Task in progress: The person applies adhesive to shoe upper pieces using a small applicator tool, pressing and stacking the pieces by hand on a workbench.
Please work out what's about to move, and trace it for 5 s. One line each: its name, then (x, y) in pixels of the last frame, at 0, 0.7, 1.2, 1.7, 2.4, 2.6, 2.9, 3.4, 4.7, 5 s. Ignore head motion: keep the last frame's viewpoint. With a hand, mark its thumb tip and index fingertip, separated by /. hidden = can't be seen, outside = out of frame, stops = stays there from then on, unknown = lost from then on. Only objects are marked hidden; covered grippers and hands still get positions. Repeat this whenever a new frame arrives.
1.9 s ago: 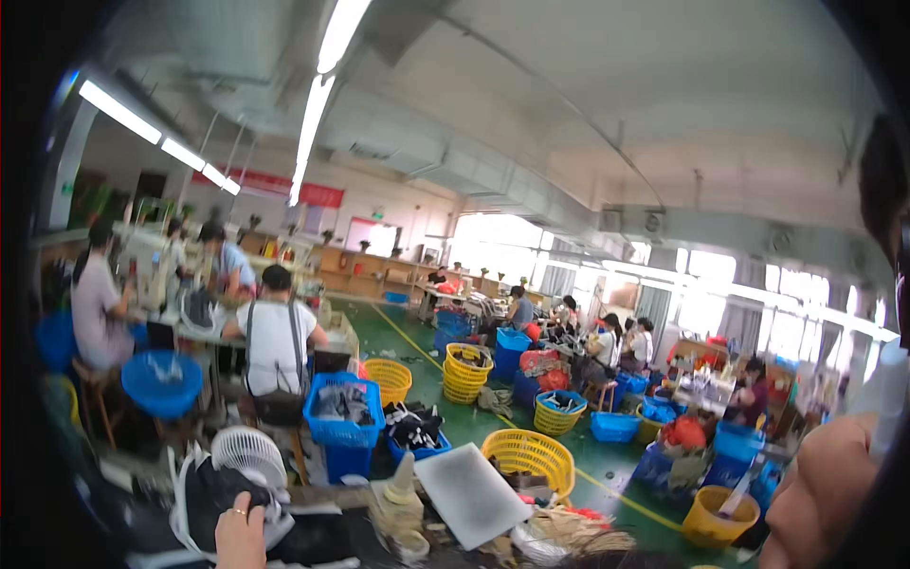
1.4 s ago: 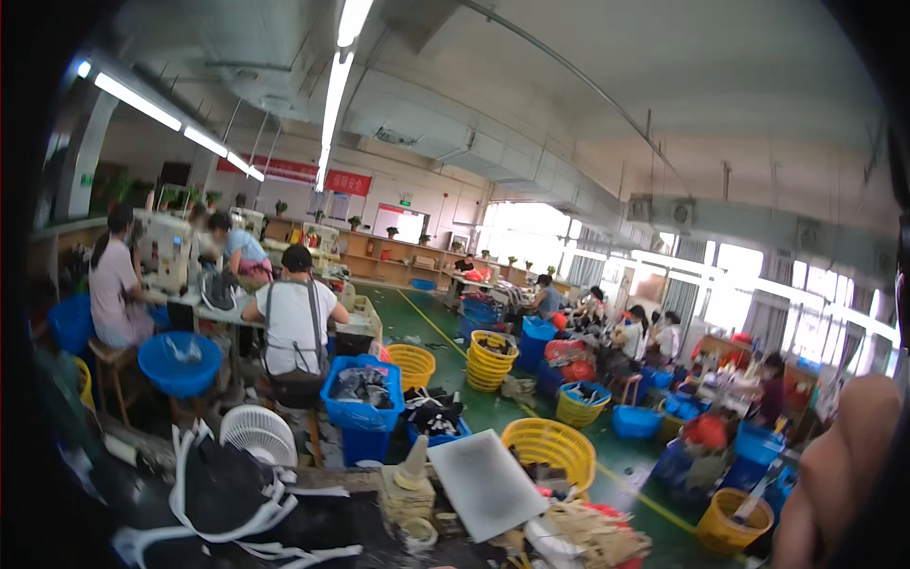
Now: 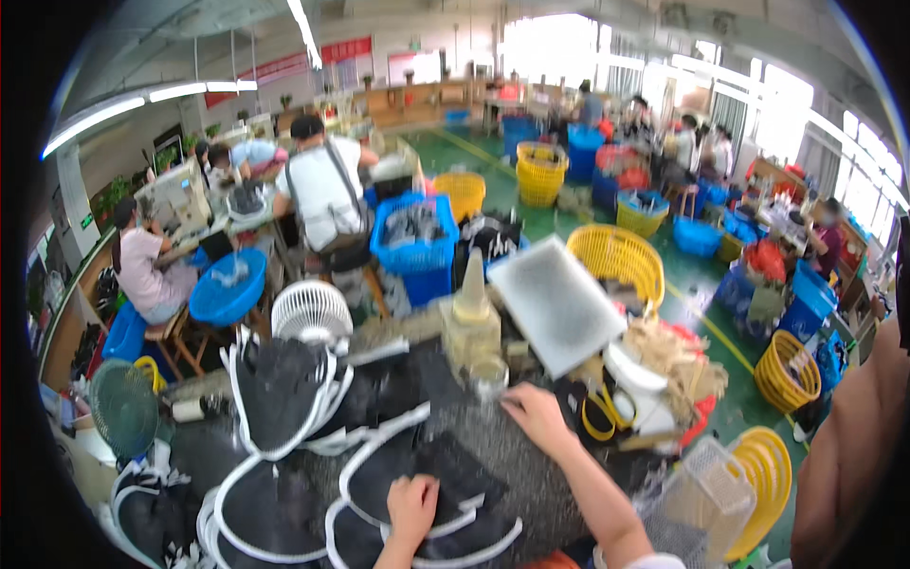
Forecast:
gray glue applicator: hidden (460, 382) (338, 459) (338, 459) (479, 384) (479, 385) (442, 408) (397, 447) (458, 437) (453, 446)
black shoe upper with white trim: (424, 477) (421, 482) (328, 481) (328, 481) (427, 483) (428, 482) (416, 483) (412, 489) (410, 494) (402, 493)
left hand: (435, 486)/(431, 488) (438, 488)/(433, 491) (280, 546)/(286, 418) (371, 434)/(370, 373) (425, 469)/(422, 436) (423, 463)/(424, 438) (423, 461)/(422, 440) (430, 460)/(426, 442) (414, 472)/(421, 431) (412, 467)/(417, 437)
right hand: (506, 407)/(504, 400) (488, 356)/(506, 355) (504, 409)/(509, 405) (477, 433)/(479, 430) (497, 360)/(506, 360) (507, 383)/(506, 375) (512, 382)/(510, 378) (456, 457)/(468, 448) (455, 450)/(468, 440) (455, 448)/(468, 439)

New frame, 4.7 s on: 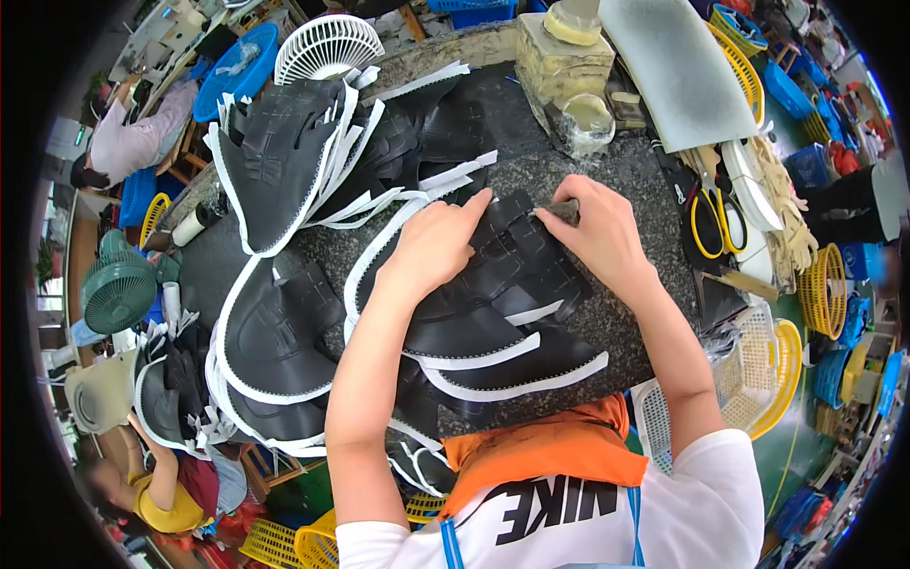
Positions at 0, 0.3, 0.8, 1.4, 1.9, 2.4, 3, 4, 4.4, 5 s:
gray glue applicator: (562, 212) (541, 224) (608, 101) (595, 102) stops
black shoe upper with white trim: (458, 292) (446, 289) (219, 269) (281, 184) hidden hidden hidden hidden hidden hidden
black shoe upper with white trim: (523, 366) (523, 366) (523, 366) (523, 366) (523, 366) (523, 366) (523, 366) (494, 312) (570, 270) (530, 291)
black shoe upper with white trim: (373, 368) (373, 368) (373, 368) (373, 368) (373, 368) (373, 368) (373, 368) (399, 378) (502, 314) hidden
loose pile of black shoe uppers: (287, 159) (287, 159) (287, 159) (304, 153) (297, 162) (385, 114) (367, 118) stops
left hand: (462, 251)/(478, 192) (459, 244)/(471, 201) (200, 294)/(155, 279) (235, 209)/(216, 201) (249, 202)/(246, 179) (361, 145)/(301, 126) (283, 182)/(274, 165) (412, 345)/(392, 274) (440, 296)/(426, 274) (530, 343)/(508, 269)
right hand: (529, 227)/(549, 215) (530, 224)/(551, 213) (606, 96)/(615, 98) (425, 87)/(449, 87) (372, 121)/(367, 111) (434, 46)/(428, 29) (500, 193)/(481, 166) (562, 279)/(573, 263) (638, 340)/(643, 313) (570, 180)/(594, 149)

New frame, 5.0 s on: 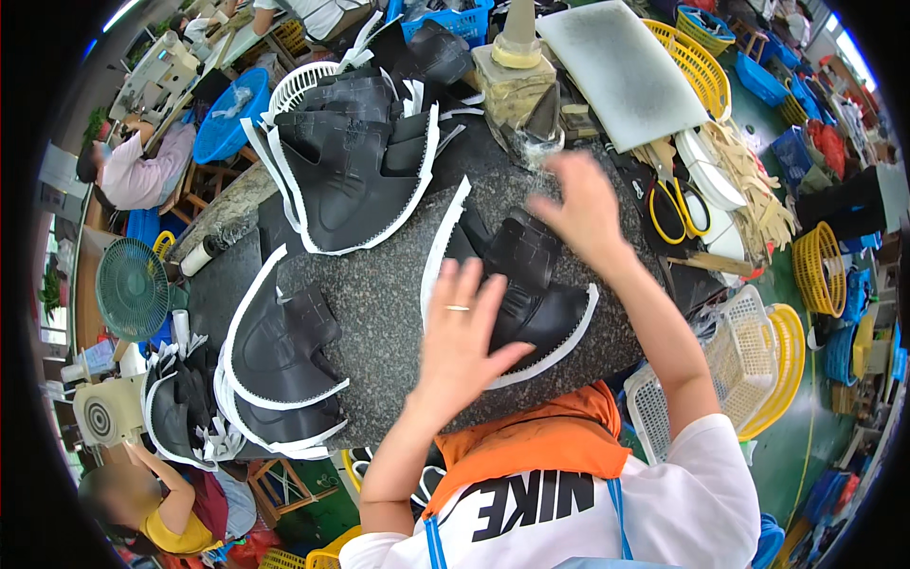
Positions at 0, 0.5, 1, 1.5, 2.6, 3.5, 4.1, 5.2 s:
gray glue applicator: (545, 114) (553, 135) (588, 175) (564, 229) (565, 230) (552, 114) (561, 105) (561, 105)
black shoe upper with white trim: (512, 296) (517, 304) (508, 299) (509, 300) (501, 303) (377, 235) (366, 253) hidden
loose pile of black shoe uppers: (348, 156) (348, 156) (348, 156) (348, 156) (348, 156) (348, 156) (371, 171) (383, 143)
left hand: (513, 341)/(485, 274) (507, 273)/(510, 242) (502, 261)/(508, 234) (505, 262)/(504, 243) (489, 280)/(504, 230) (363, 212)/(378, 191) (323, 239)/(325, 171) (361, 130)/(352, 113)
right hand: (538, 192)/(559, 161) (556, 143)/(550, 126) (578, 175)/(577, 176) (545, 248)/(560, 235) (551, 234)/(566, 222) (554, 91)/(576, 83) (368, 80)/(378, 81) (455, 108)/(438, 81)

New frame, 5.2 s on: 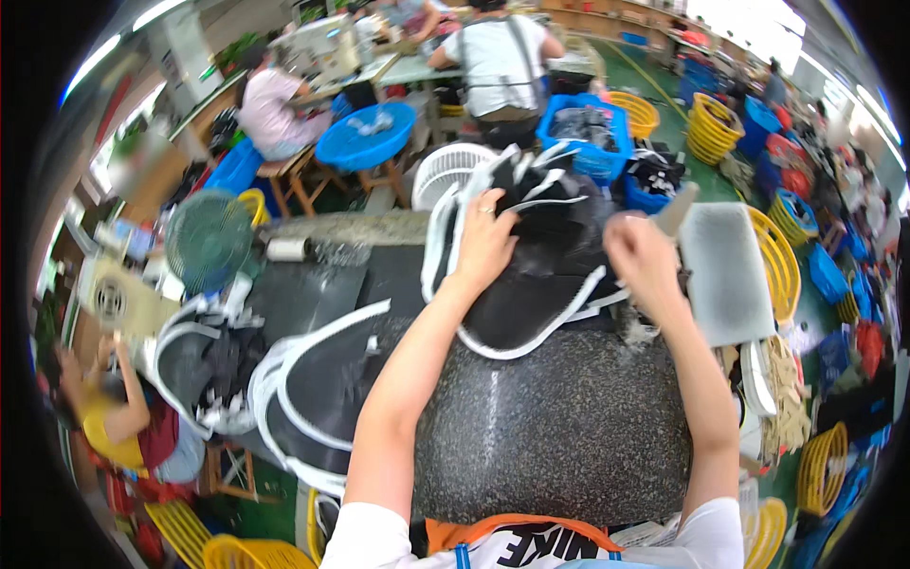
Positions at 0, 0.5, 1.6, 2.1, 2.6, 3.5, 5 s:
gray glue applicator: (682, 300) (682, 300) (682, 300) (682, 300) (682, 300) (665, 297) (616, 428)
loose pile of black shoe uppers: (526, 256) (537, 243) (549, 256) stops
neat stack of black shoe uppers: (327, 398) (327, 398) (395, 410) (539, 411) (544, 409) (554, 439) (554, 439)
black shoe upper with white trim: hidden hidden hidden hidden (546, 401) (545, 477) hidden
left hand: (516, 236)/(519, 218) (324, 362)/(292, 334) (365, 462)/(375, 433) (506, 502)/(518, 499) (548, 456)/(554, 416) (539, 438)/(554, 430) (544, 427)/(551, 409)
right hand: (604, 265)/(603, 235) (512, 322)/(502, 284) (407, 414)/(434, 355) (545, 393)/(567, 355) (584, 384)/(595, 366) (669, 297)/(676, 302) (604, 428)/(619, 416)

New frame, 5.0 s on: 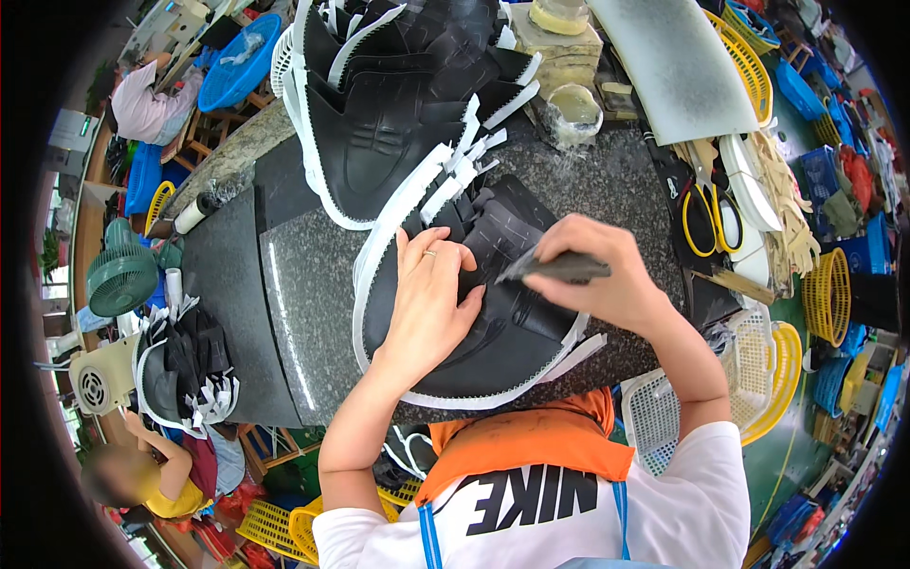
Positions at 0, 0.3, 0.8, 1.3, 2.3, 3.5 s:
gray glue applicator: (557, 267) (559, 240) (558, 233) (632, 189) (586, 288) (601, 198)
black shoe upper with white trim: (476, 306) (476, 309) (469, 307) (442, 311) (346, 167) (346, 167)
black shoe upper with white trim: hidden hidden hidden hidden (484, 306) (461, 306)
left hand: (470, 289)/(463, 266) (463, 312)/(461, 271) (452, 318)/(456, 267) (391, 289)/(399, 292) (484, 286)/(478, 258) (437, 290)/(445, 279)
right hand: (541, 272)/(554, 252) (537, 250)/(553, 231) (541, 242)/(551, 224) (589, 192)/(604, 186) (561, 287)/(581, 273) (568, 194)/(588, 187)

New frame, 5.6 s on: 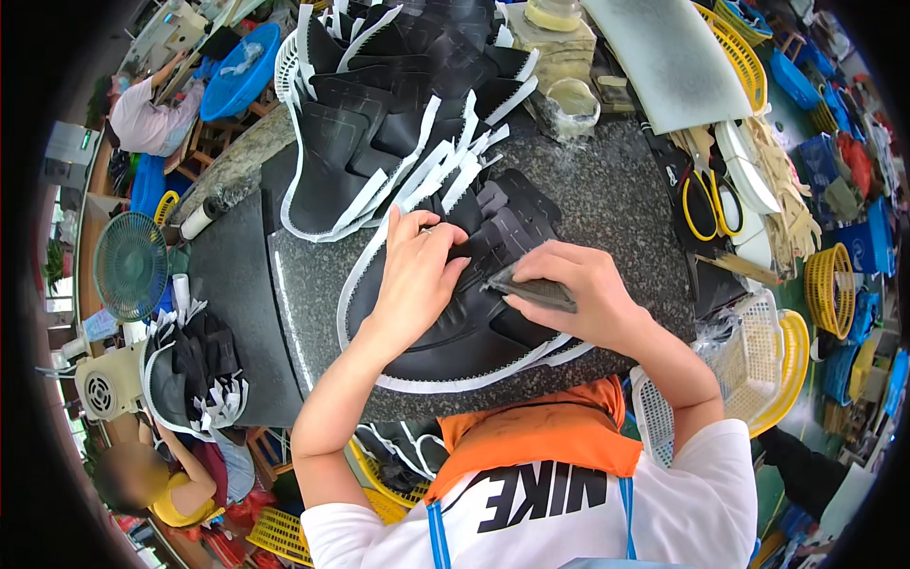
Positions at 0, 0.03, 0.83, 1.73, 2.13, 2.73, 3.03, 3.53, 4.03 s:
gray glue applicator: (533, 292) (537, 285) (591, 235) (653, 225) (560, 268) (549, 266) (567, 249) (558, 257) (615, 224)
black shoe upper with white trim: (458, 299) (458, 299) (345, 163) hidden hidden hidden hidden hidden hidden
black shoe upper with white trim: hidden hidden (464, 306) (348, 165) (348, 165) (348, 165) (348, 165) (348, 165) hidden
black shoe upper with white trim: hidden hidden hidden (503, 298) (486, 302) (484, 307) (478, 311) (471, 310) (345, 159)
left hand: (458, 262)/(457, 243) (458, 264)/(457, 245) (441, 297)/(451, 283) (496, 279)/(477, 264) (474, 267)/(466, 253) (472, 271)/(464, 257) (463, 291)/(461, 274) (457, 285)/(459, 277) (314, 167)/(307, 118)
right hand: (526, 275)/(542, 259) (527, 277)/(542, 262) (564, 239)/(574, 229) (620, 223)/(623, 216) (544, 273)/(546, 256) (527, 280)/(539, 263) (544, 259)/(557, 245) (545, 253)/(557, 242) (591, 224)/(599, 217)

